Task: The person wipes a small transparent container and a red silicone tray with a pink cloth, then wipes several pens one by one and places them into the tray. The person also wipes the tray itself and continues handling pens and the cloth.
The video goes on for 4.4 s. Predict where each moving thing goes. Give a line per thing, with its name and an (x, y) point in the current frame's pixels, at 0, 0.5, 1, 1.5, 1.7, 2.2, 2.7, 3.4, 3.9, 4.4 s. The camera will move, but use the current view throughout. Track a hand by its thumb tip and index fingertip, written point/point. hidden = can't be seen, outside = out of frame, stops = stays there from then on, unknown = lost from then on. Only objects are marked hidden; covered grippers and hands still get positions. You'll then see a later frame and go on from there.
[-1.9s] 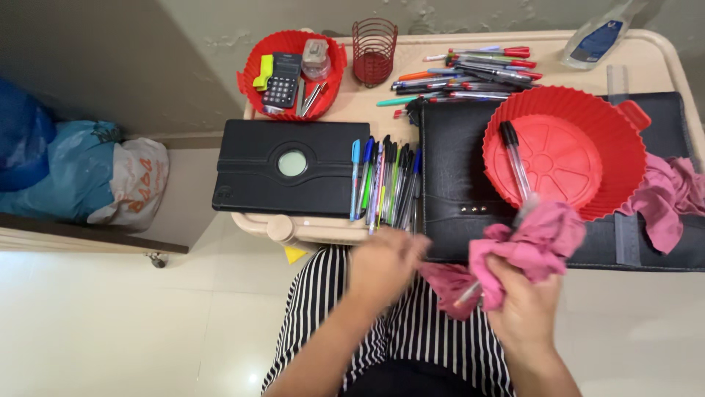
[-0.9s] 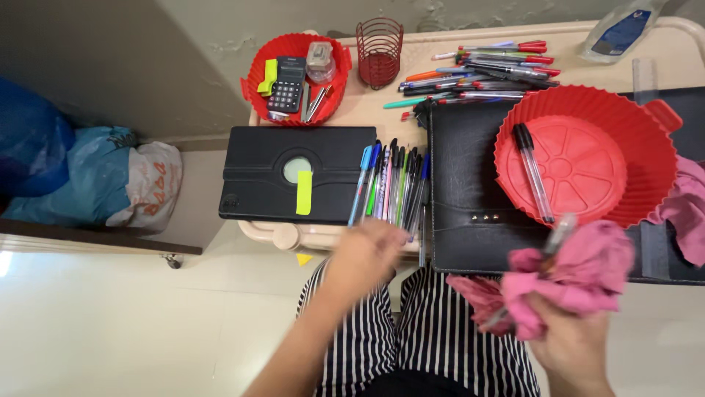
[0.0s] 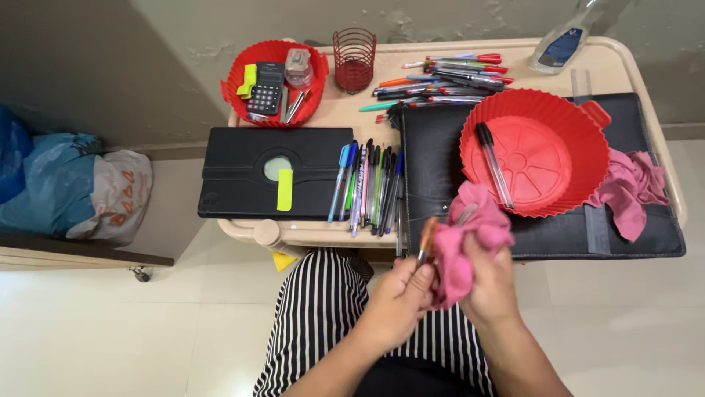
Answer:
pink cloth: (465, 240) (466, 267) (463, 276) (429, 256) (418, 321) (462, 317) (577, 227) (567, 227) (557, 222) (478, 293)
pair of pens with orange and clear caps: (425, 254) (415, 262) (418, 275) (407, 268) (359, 247) (457, 268) (519, 159) (511, 169) (509, 167) (496, 162)
left hand: (428, 269)/(432, 286) (430, 271)/(434, 275) (433, 298)/(443, 254) (401, 243)/(421, 230) (349, 218)/(371, 220) (471, 267)/(483, 242) (451, 274)/(451, 262) (422, 274)/(423, 270) (421, 278)/(423, 280) (469, 302)/(455, 260)
right hand: (482, 231)/(473, 207) (465, 279)/(473, 219) (468, 279)/(482, 257) (433, 285)/(429, 248) (443, 329)/(413, 292) (455, 303)/(456, 280) (527, 185)/(535, 188) (527, 181)/(542, 184) (522, 177)/(529, 174) (484, 274)/(487, 249)

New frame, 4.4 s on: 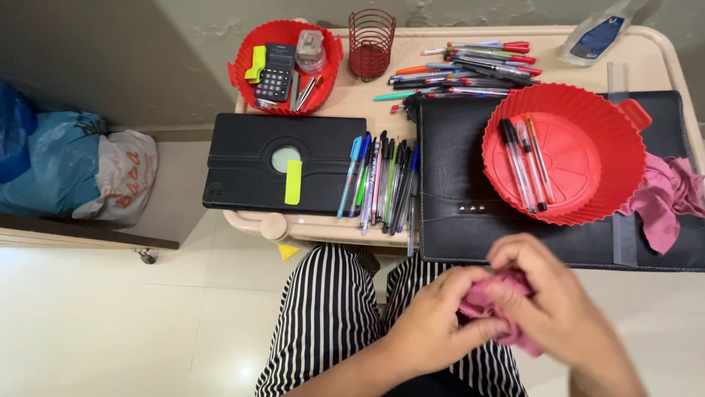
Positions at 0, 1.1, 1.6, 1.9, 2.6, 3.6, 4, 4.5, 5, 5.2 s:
pink cloth: (498, 307) (488, 280) (572, 248) (465, 283) (499, 253) (480, 267) (397, 333) (460, 310) (463, 317) (454, 306)
light blue pen: (348, 176) (451, 229) (493, 280) (459, 246) (454, 262) (374, 285) (353, 276) (492, 279) (601, 152) (567, 150)
left hand: (490, 318)/(475, 270) (423, 265)/(419, 263) (454, 305)/(444, 310) (433, 289)/(430, 292) (417, 300)/(418, 329) (376, 279)/(402, 275) (355, 273)/(389, 265) (461, 324)/(449, 254) (457, 327)/(462, 290) (442, 325)/(446, 286)
right hand: (504, 285)/(509, 258) (502, 287)/(529, 243) (652, 260)/(627, 221) (477, 288)/(490, 253) (497, 230)/(465, 202) (454, 263)/(466, 231) (385, 336)/(386, 300) (456, 301)/(457, 280) (584, 167)/(596, 147) (558, 150)/(569, 141)

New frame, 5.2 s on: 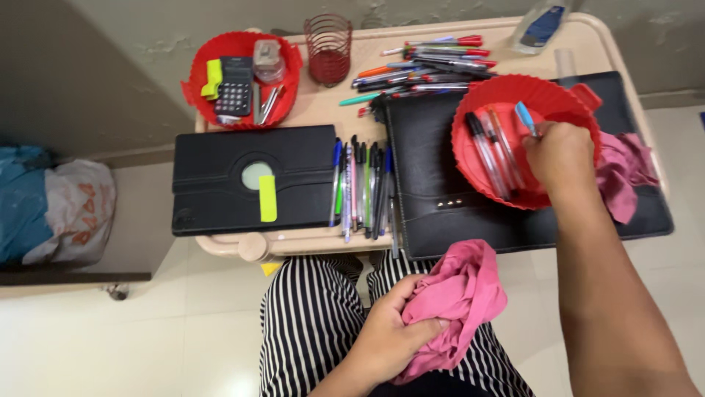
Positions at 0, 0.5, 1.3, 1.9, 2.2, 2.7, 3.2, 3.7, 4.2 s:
pink cloth: (454, 303) (448, 260) (479, 217) (479, 265) (442, 304) (449, 349) (437, 330) (448, 317) (576, 201)
light blue pen: (536, 138) (518, 151) stops
clear pen with dark blue cap: (335, 182) (335, 182) (431, 244) (428, 245) (429, 261) (362, 274) (373, 277) (390, 278) (542, 142)
left hand: (445, 324)/(443, 284) (403, 249)/(402, 252) (410, 293)/(415, 273) (411, 318)/(414, 305) (395, 304)/(391, 285) (338, 250)/(345, 234) (343, 253)/(350, 241) (363, 255)/(368, 241) (389, 277)/(401, 273)
right hand: (529, 138)/(537, 129) (447, 283)/(454, 244) (487, 222)/(471, 195) (482, 265)/(460, 224) (422, 297)/(421, 292) (426, 327)/(422, 337) (419, 332)/(411, 323) (437, 328)/(434, 311) (558, 160)/(576, 186)

